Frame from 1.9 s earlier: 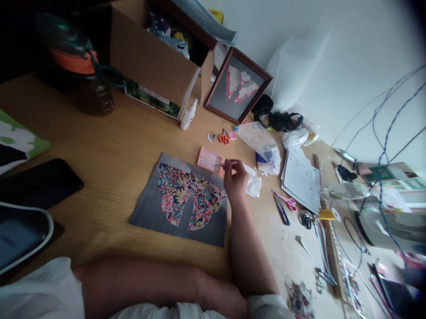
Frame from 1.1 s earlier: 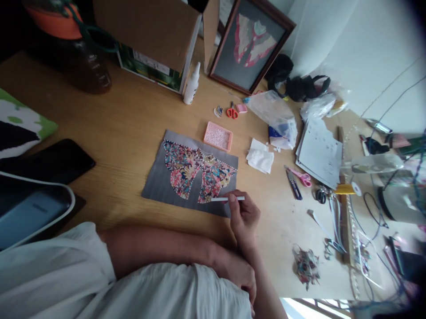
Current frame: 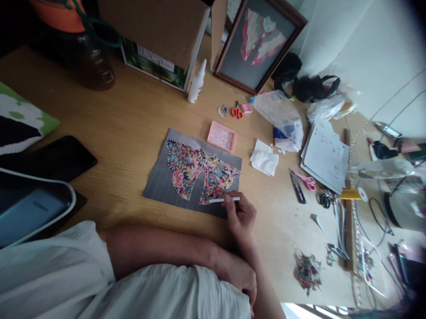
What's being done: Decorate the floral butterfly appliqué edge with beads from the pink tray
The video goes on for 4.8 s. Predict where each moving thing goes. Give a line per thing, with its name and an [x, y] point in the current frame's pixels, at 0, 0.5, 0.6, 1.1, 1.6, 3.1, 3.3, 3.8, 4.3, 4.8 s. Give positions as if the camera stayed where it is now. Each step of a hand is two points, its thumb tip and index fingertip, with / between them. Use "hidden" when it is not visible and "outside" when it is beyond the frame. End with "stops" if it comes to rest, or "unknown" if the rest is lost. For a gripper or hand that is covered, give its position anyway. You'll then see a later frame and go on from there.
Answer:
white bead picker pencil: [224, 199] [226, 198] [226, 198] [224, 197] [226, 197] [224, 201] [224, 201] [226, 200] [243, 198] [227, 200]
left hand: [247, 318]/[234, 302] [245, 315]/[234, 298] [247, 316]/[234, 299] [246, 315]/[234, 305] outside/[234, 309] [249, 312]/[234, 302] [243, 300]/[233, 304] [247, 312]/[233, 305] [238, 305]/[242, 310] outside/[238, 313]
right hand: [225, 195]/[223, 201] [228, 195]/[224, 199] [228, 195]/[224, 199] [226, 195]/[223, 199] [227, 195]/[224, 198] [226, 197]/[223, 204] [226, 197]/[223, 204] [228, 197]/[224, 203] [249, 193]/[241, 200] [230, 195]/[226, 203]

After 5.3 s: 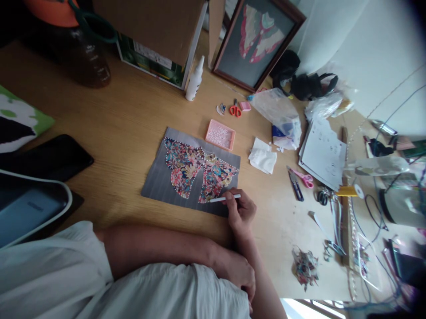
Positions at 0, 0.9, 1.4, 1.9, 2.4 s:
white bead picker pencil: [225, 198] [228, 198] [256, 198] [261, 194] [263, 198]
left hand: outside/[236, 308] [240, 308]/[238, 309] [245, 314]/[241, 309] [250, 313]/[245, 309] [256, 311]/[251, 314]
right hand: [227, 194]/[224, 201] [230, 192]/[226, 201] [264, 193]/[253, 197] [271, 192]/[257, 192] [274, 196]/[260, 199]

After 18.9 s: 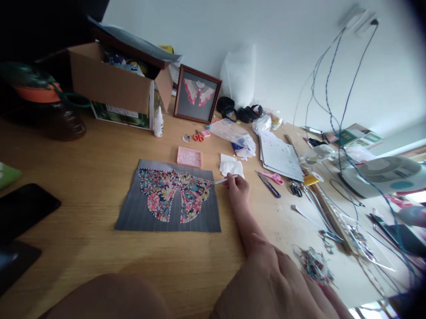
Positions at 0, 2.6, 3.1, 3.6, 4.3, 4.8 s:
white bead picker pencil: [226, 179] [200, 152] [200, 153] [213, 155] [223, 188] [223, 188]
right hand: [228, 173]/[225, 183] [199, 152]/[199, 160] [198, 152]/[199, 160] [215, 149]/[212, 158] [225, 181]/[222, 191] [225, 182]/[222, 192]

